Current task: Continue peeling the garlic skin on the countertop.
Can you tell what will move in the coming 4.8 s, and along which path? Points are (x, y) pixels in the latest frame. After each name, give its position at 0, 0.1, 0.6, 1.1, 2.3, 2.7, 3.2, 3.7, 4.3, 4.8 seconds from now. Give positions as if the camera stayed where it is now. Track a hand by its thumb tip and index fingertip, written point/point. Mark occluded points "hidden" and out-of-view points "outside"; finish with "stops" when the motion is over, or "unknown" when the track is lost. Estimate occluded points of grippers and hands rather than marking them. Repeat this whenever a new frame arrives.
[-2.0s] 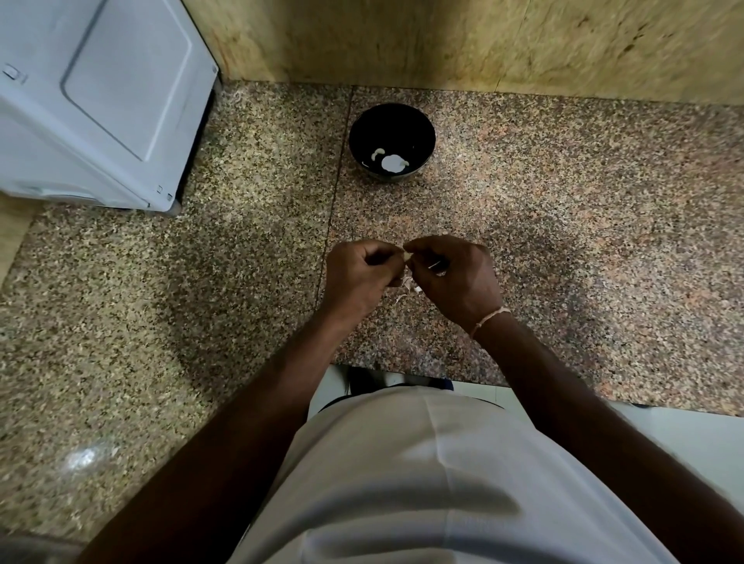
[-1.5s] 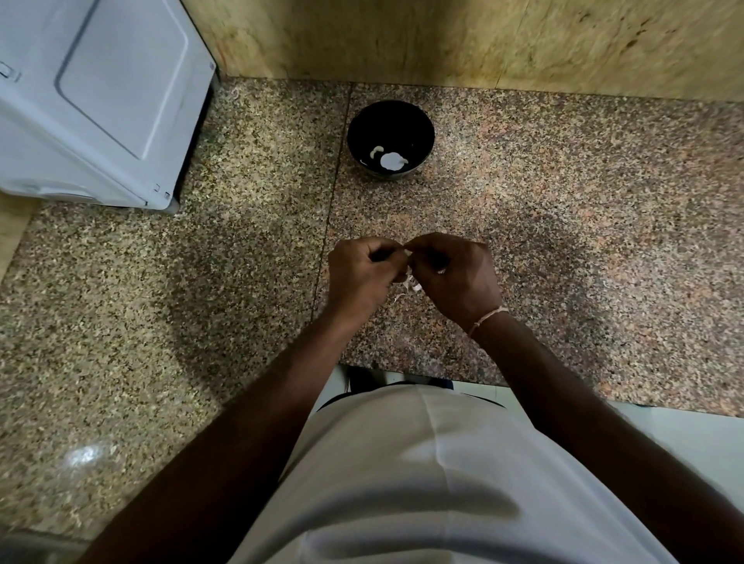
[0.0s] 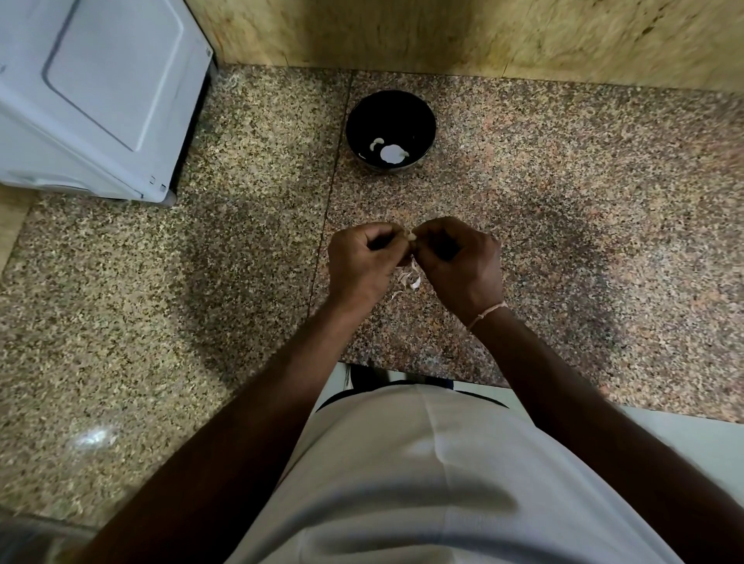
small garlic clove: (410, 236) (411, 236) (413, 238) (413, 233) (417, 253) (415, 249) (418, 242) (422, 235) stops
left hand: (404, 241)/(403, 237) (405, 240)/(404, 236) (408, 239)/(409, 238) (404, 234)/(407, 236) (407, 263)/(406, 258) (411, 254)/(410, 253) (414, 247)/(413, 246) (409, 241)/(410, 242) stops
right hand: (418, 240)/(419, 232) (419, 242)/(420, 233) (415, 244)/(418, 234) (413, 241)/(419, 224) (425, 257)/(425, 255) (422, 255)/(422, 252) (423, 247)/(424, 244) (430, 243)/(429, 238) stops

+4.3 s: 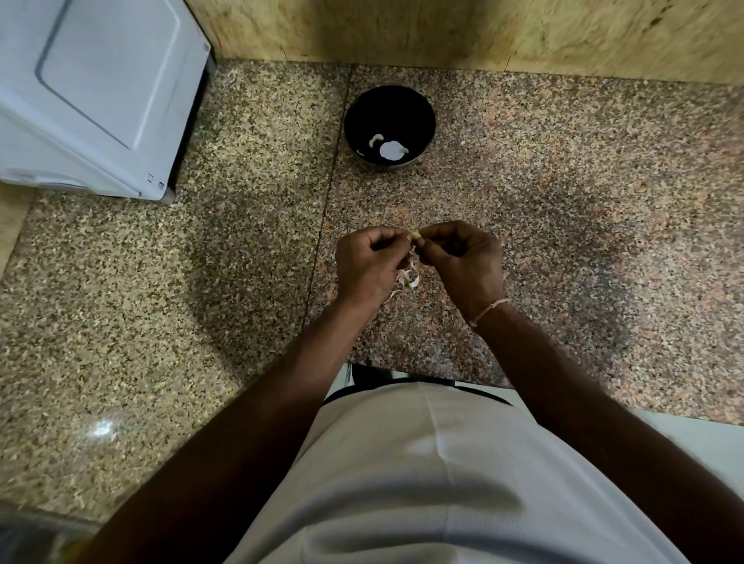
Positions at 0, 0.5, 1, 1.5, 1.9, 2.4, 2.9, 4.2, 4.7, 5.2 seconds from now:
small garlic clove: (415, 236) (417, 232) (415, 238) (410, 241) (412, 235) (413, 234) (417, 241) (416, 246) (414, 252) (412, 253)
left hand: (407, 241)/(407, 240) (403, 238)/(405, 241) (399, 250)/(398, 243) (409, 251)/(398, 236) (413, 245)/(398, 230) (410, 250)/(408, 237) (413, 255)/(410, 243) (414, 257)/(411, 243) (411, 263)/(410, 247) (409, 267)/(404, 252)
right hand: (420, 244)/(423, 236) (425, 241)/(423, 237) (422, 246)/(422, 240) (417, 246)/(417, 238) (420, 239)/(421, 230) (423, 248)/(424, 238) (428, 253)/(425, 248) (422, 252)/(426, 257) (421, 259)/(428, 266) (425, 261)/(421, 253)

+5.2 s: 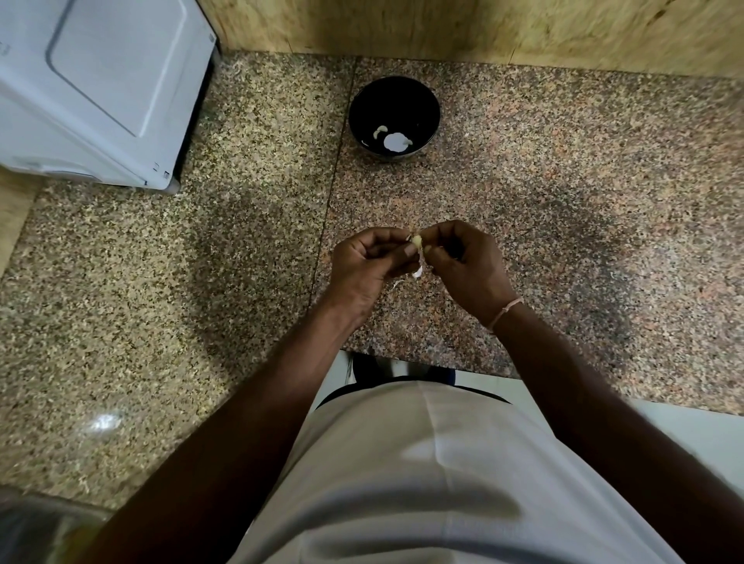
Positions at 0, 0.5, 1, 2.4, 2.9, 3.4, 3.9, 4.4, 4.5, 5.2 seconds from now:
small garlic clove: (416, 241) (418, 245) (416, 244) (414, 242) (414, 238) (423, 235) (436, 251) (429, 254) (427, 253) (402, 245)
left hand: (413, 254)/(408, 240) (412, 256)/(410, 245) (411, 254)/(396, 234) (412, 246)/(389, 218) (417, 244)/(394, 216) (400, 242)/(384, 220) (403, 265)/(391, 272) (408, 255)/(400, 269) (409, 257)/(406, 254) (377, 255)/(379, 246)
right hand: (429, 249)/(425, 241) (424, 254)/(426, 240) (420, 253)/(425, 239) (420, 250)/(417, 238) (419, 242)/(408, 228) (428, 243)/(422, 230) (437, 256)/(435, 253) (437, 260)/(431, 253) (434, 259)/(430, 252) (406, 247)/(411, 237)

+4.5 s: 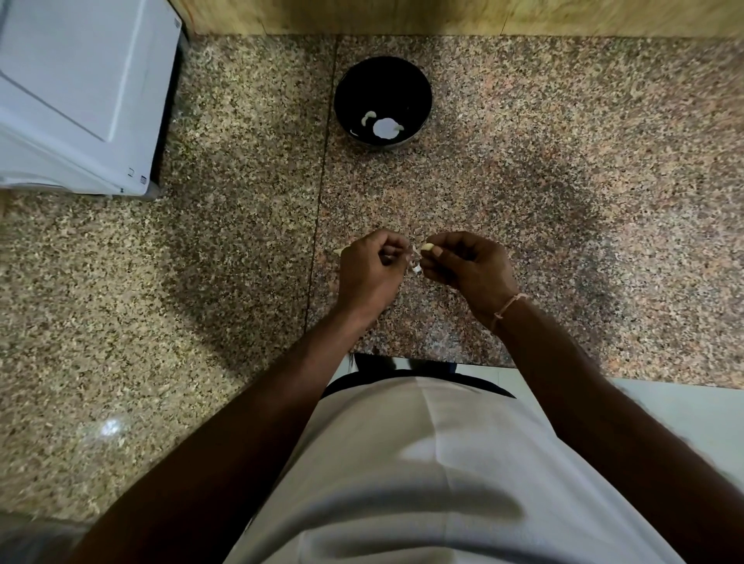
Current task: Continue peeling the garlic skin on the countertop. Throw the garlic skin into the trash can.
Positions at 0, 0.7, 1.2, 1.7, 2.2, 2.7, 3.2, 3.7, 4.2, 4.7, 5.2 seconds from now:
small garlic clove: (427, 247) (401, 240) (367, 229) stops
garlic skin scraps: (415, 265) (415, 265) (415, 265) (415, 265) (413, 261) (423, 264) (434, 267) (445, 271) (447, 272) (438, 273) (353, 386)
left hand: (409, 254)/(406, 251) (376, 253)/(377, 243) (360, 272)/(364, 267) (393, 276)/(396, 271) (380, 272)/(384, 260) (378, 279)/(380, 267) (381, 281)/(382, 272) (400, 298)/(401, 283) (403, 286)/(408, 285) (389, 285)/(391, 288) (348, 433)/(353, 441)
right hand: (435, 254)/(430, 247) (405, 243)/(410, 232) (381, 222)/(379, 219) (432, 258)/(426, 259) (425, 257)/(415, 252) (408, 274)/(402, 268) (406, 291)/(404, 287) (447, 272)/(451, 265) (450, 276)/(452, 268) (438, 281)/(442, 274) (361, 404)/(349, 399)

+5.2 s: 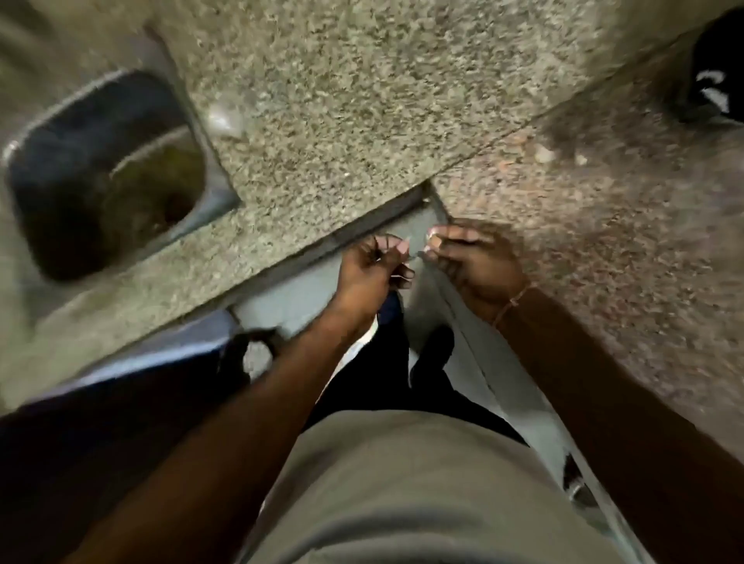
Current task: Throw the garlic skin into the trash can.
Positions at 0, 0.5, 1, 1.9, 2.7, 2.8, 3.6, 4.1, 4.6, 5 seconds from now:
garlic skin scraps: (430, 240) (210, 380) (172, 421) (239, 377) hidden hidden hidden hidden hidden hidden
left hand: (402, 250)/(402, 256) (185, 408)/(185, 411) (170, 439)/(169, 440) (238, 387)/(233, 386) (222, 390)/(213, 378) (224, 393)/(216, 380) (222, 391)/(221, 387) (213, 407)/(210, 403) (121, 467)/(116, 466) (89, 477)/(71, 464)
right hand: (432, 247)/(428, 235) (210, 389)/(202, 382) (178, 420)/(168, 419) (239, 373)/(231, 374) (223, 379)/(211, 374) (214, 378)/(206, 373) (218, 385)/(213, 386) (207, 391)/(203, 390) (129, 445)/(122, 442) (99, 465)/(81, 447)

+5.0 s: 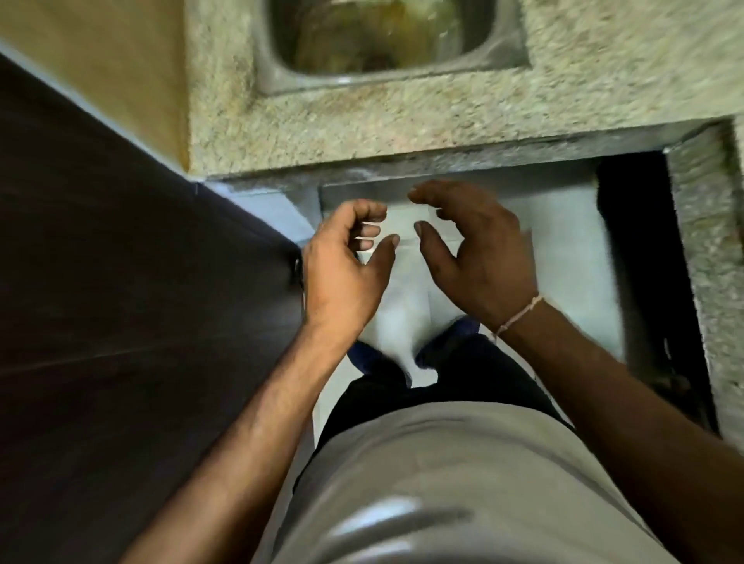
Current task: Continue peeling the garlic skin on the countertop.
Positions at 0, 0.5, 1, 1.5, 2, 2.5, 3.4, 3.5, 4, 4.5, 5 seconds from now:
left hand: (388, 238)/(380, 215) outside outside outside outside outside outside outside outside outside unknown
right hand: (427, 223)/(418, 196) outside outside outside outside outside outside outside outside outside unknown

